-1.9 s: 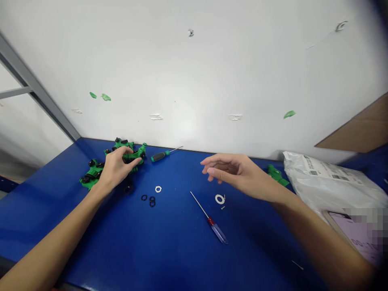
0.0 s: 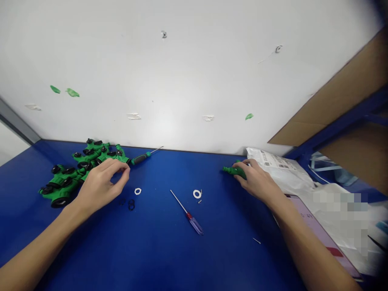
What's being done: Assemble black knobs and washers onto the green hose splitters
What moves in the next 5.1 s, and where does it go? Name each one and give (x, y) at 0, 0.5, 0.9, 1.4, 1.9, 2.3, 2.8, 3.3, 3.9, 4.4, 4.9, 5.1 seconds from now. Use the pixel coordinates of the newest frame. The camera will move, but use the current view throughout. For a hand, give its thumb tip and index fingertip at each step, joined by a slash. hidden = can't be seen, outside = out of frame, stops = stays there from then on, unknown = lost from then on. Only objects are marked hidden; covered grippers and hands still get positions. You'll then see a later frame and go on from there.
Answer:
green Y-shaped hose splitter: (236, 171) (194, 181) (161, 211) (162, 249) (155, 251) (154, 249) (155, 252) (154, 241) (157, 223) (157, 219) (157, 221) (159, 224)
black threaded adapter ring: (101, 194) (101, 194) (101, 194) (101, 194) (102, 196) (136, 185) (156, 198) stops
large round white washer: (197, 194) (197, 194) (197, 194) (197, 194) (197, 194) (197, 194) (197, 194) (197, 194) (190, 196) (178, 215) (172, 222) (169, 225)
left hand: (128, 169)/(129, 173) (145, 179)/(147, 178) (168, 212)/(173, 194) (175, 228)/(184, 248) (169, 237)/(183, 262) (170, 233)/(181, 251) (172, 234)/(180, 256) (170, 218)/(176, 235) (163, 202)/(174, 209) (160, 199)/(173, 207) (162, 201)/(172, 211) (165, 205)/(171, 217)
right hand: (236, 175)/(231, 168) (205, 186)/(196, 176) (176, 227)/(170, 209) (178, 187)/(171, 189) (106, 201)/(95, 196) (137, 192)/(132, 185) (142, 198)/(139, 188) (172, 185)/(169, 178) (185, 196)/(187, 196) (178, 214)/(178, 211) (172, 222)/(170, 216) (169, 226)/(169, 220)

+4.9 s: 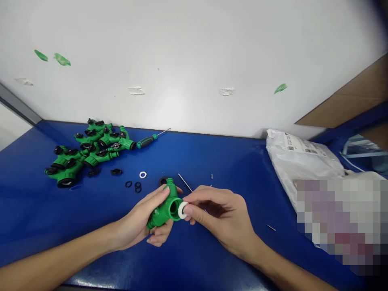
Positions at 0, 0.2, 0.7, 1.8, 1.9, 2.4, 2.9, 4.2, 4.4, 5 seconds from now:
green Y-shaped hose splitter: (166, 207) (169, 211) (170, 216) (172, 217) (172, 217) (178, 218) (174, 222) (170, 214) (171, 217) (170, 217)
black threaded adapter ring: (163, 182) (163, 182) (163, 182) (163, 182) (163, 182) (163, 182) (163, 182) (182, 212) (182, 217) (184, 213)
large round white washer: (183, 210) (180, 212) (179, 218) (181, 222) (181, 222) (181, 223) (182, 224) hidden hidden hidden
left hand: (171, 186)/(181, 196) (175, 190)/(180, 202) (176, 194)/(179, 209) (177, 196)/(184, 205) (177, 195)/(185, 204) (183, 240)/(177, 179) (187, 239)/(191, 198) (189, 229)/(194, 208) (189, 232)/(195, 212) (189, 232)/(189, 224)
right hand: (184, 210)/(182, 204) (180, 214)/(180, 208) (177, 221)/(175, 208) (178, 222)/(179, 212) (177, 221)/(178, 211) (185, 223)/(187, 210) (186, 217)/(184, 211) (188, 221)/(167, 203) (189, 222)/(167, 209) (184, 247)/(179, 206)

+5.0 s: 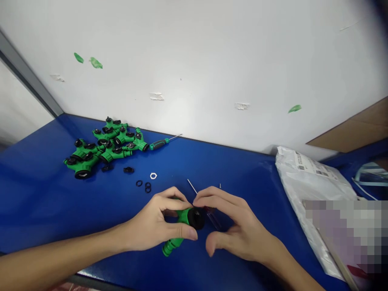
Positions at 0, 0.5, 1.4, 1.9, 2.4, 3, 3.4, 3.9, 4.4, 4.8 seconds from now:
green Y-shaped hose splitter: (182, 221) (182, 219) (182, 217) (180, 216) (180, 213) (182, 216) (183, 219) (184, 221) (185, 224) (181, 213)
black threaded adapter ring: (196, 217) (198, 216) (196, 216) (194, 218) (195, 209) (196, 214) (197, 218) (198, 219) (199, 217) (193, 208)
left hand: (201, 237)/(200, 229) (196, 242)/(206, 219) (194, 227)/(203, 215) (195, 227)/(196, 224) (197, 226)/(197, 220) (197, 226)/(198, 220) (198, 232)/(197, 225) (201, 233)/(194, 230) (201, 236)/(197, 232) (196, 222)/(196, 217)
right hand: (196, 252)/(192, 210) (195, 235)/(196, 212) (199, 224)/(183, 203) (200, 223)/(183, 213) (203, 227)/(193, 196) (199, 224)/(199, 223) (206, 224)/(190, 213) (197, 228)/(194, 214) (190, 217)/(210, 232) (208, 207)/(202, 221)

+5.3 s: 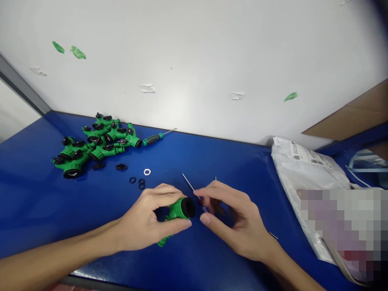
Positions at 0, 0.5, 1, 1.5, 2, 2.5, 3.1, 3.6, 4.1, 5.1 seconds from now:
green Y-shaped hose splitter: (175, 212) (176, 219) (176, 219) (176, 224) (175, 220) (174, 216) (175, 222) (174, 225) (173, 221) (174, 233)
black threaded adapter ring: (189, 208) (190, 218) (189, 219) (189, 223) (188, 218) (187, 212) (187, 220) (188, 223) (185, 217) (185, 234)
small white hexagonal washer: (147, 171) (147, 171) (147, 171) (147, 171) (147, 171) (147, 171) (147, 171) (148, 172) (185, 212) (188, 235)
left hand: (191, 222)/(193, 214) (192, 233)/(197, 218) (189, 231)/(193, 222) (193, 243)/(192, 235) (191, 240)/(191, 229) (191, 225)/(188, 225) (192, 239)/(186, 238) (193, 247)/(185, 240) (190, 236)/(190, 230) (193, 254)/(190, 246)
right hand: (198, 213)/(191, 199) (196, 225)/(180, 208) (192, 230)/(180, 212) (196, 232)/(180, 213) (195, 228)/(186, 209) (192, 221)/(184, 202) (185, 203)/(179, 204) (150, 174)/(145, 174) (193, 215)/(178, 211) (182, 234)/(182, 227)

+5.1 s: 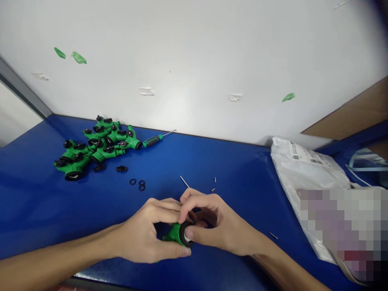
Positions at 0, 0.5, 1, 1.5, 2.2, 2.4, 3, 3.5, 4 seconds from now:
right hand: (182, 235)/(182, 227) (190, 240)/(184, 229) (186, 242)/(186, 232) (185, 232)/(183, 226) (190, 241)/(185, 231) (186, 240)/(184, 231) (185, 245)/(184, 235) (183, 243)/(184, 234) (187, 241)/(185, 234)

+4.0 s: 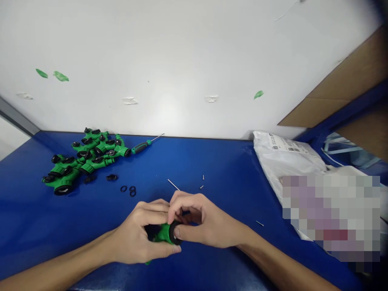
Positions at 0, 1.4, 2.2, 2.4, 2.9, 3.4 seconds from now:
green Y-shaped hose splitter: (164, 234) (163, 240) (165, 239) (164, 239) (155, 223) (163, 205)
black threaded adapter ring: (174, 233) (174, 240) (176, 239) (175, 238) (166, 214) (158, 191)
small white hexagonal washer: (175, 234) (174, 241) (176, 240) (176, 240) (167, 213) (159, 191)
left hand: (181, 249)/(182, 239) (182, 266)/(186, 248) (182, 260)/(182, 246) (181, 261)/(180, 247) (174, 237)/(181, 216) (160, 204)/(161, 183)
right hand: (173, 237)/(171, 230) (172, 247)/(172, 235) (174, 244)/(172, 233) (174, 242)/(171, 234) (181, 208)/(175, 200) (173, 215)/(169, 197)

